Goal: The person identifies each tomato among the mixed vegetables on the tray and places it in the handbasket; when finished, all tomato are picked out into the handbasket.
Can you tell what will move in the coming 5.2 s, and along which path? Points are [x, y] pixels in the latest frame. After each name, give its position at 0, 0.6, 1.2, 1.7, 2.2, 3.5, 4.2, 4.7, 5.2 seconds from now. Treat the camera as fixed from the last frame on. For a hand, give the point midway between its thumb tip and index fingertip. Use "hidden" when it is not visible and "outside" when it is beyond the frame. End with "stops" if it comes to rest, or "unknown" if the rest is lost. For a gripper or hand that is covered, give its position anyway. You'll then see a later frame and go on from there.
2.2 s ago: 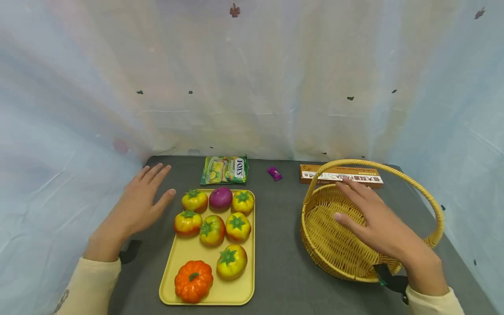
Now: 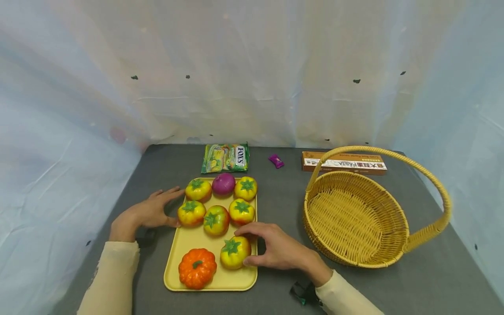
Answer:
yellow-red tomato: [235, 252] [272, 237] [330, 225] [325, 216] [318, 205] stops
yellow-red tomato: [242, 212] [242, 212] [242, 212] [242, 212] [242, 212] [242, 212] [290, 225] [351, 239] [330, 232]
right hand: [235, 250] [273, 237] [333, 227] [326, 218] [329, 217] [238, 212] [292, 226] [353, 238] [333, 229]

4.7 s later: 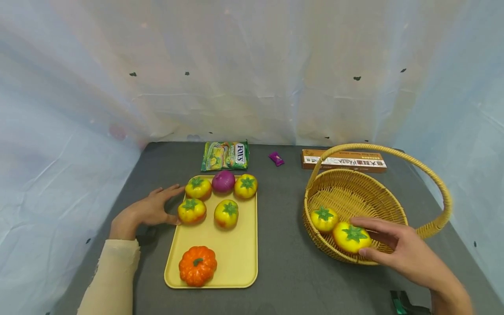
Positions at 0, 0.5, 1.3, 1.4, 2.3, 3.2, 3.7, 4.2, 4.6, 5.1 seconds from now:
yellow-red tomato: [351, 237] [331, 230] [319, 209] stops
yellow-red tomato: [226, 214] [226, 214] [226, 214] [226, 214] [220, 217] [240, 228] [330, 237] [358, 242] [337, 235] [332, 237]
right hand: [354, 236] [333, 227] [302, 216] [287, 216] [221, 217] [240, 228] [334, 234] [358, 240] [338, 234] [335, 225]

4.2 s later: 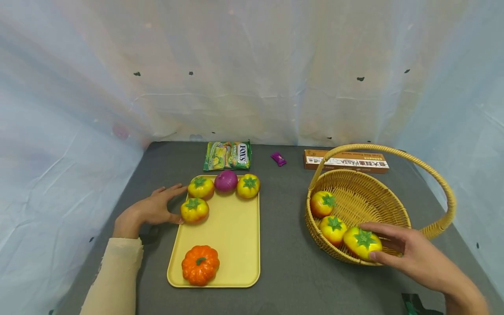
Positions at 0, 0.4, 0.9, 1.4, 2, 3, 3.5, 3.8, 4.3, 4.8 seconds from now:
yellow-red tomato: [362, 242] [341, 235] [336, 237] stops
yellow-red tomato: [248, 186] [248, 186] [248, 186] [248, 186] [248, 186] [262, 218] [368, 239] [367, 244] [349, 241] [341, 241]
right hand: [360, 240] [341, 234] [337, 226] [272, 192] [237, 183] [262, 218] [365, 236] [364, 241] [345, 237] [328, 218]

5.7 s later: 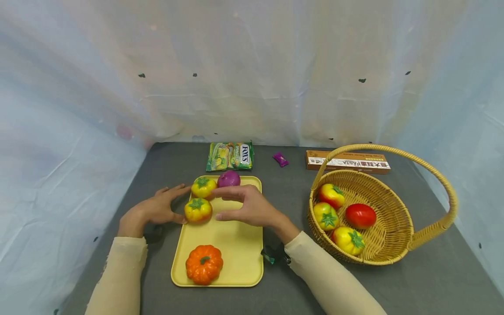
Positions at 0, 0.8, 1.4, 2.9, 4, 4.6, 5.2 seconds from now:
yellow-red tomato: [198, 210] [198, 210] [210, 214] [366, 242] [353, 240] stops
right hand: [211, 206] [196, 209] [211, 213] [364, 240] [321, 215] [256, 184] [209, 174]

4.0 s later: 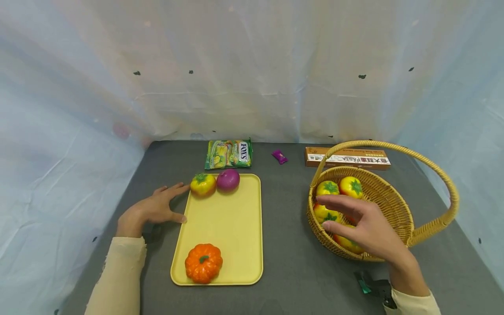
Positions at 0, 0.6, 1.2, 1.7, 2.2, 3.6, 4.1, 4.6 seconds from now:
yellow-red tomato: [202, 185] [202, 185] [202, 185] [202, 185] [200, 185] [344, 201] [361, 201] [351, 204]
right hand: [320, 213] [254, 183] [207, 173] [199, 180] [196, 183] [350, 202] [365, 201] [353, 205]

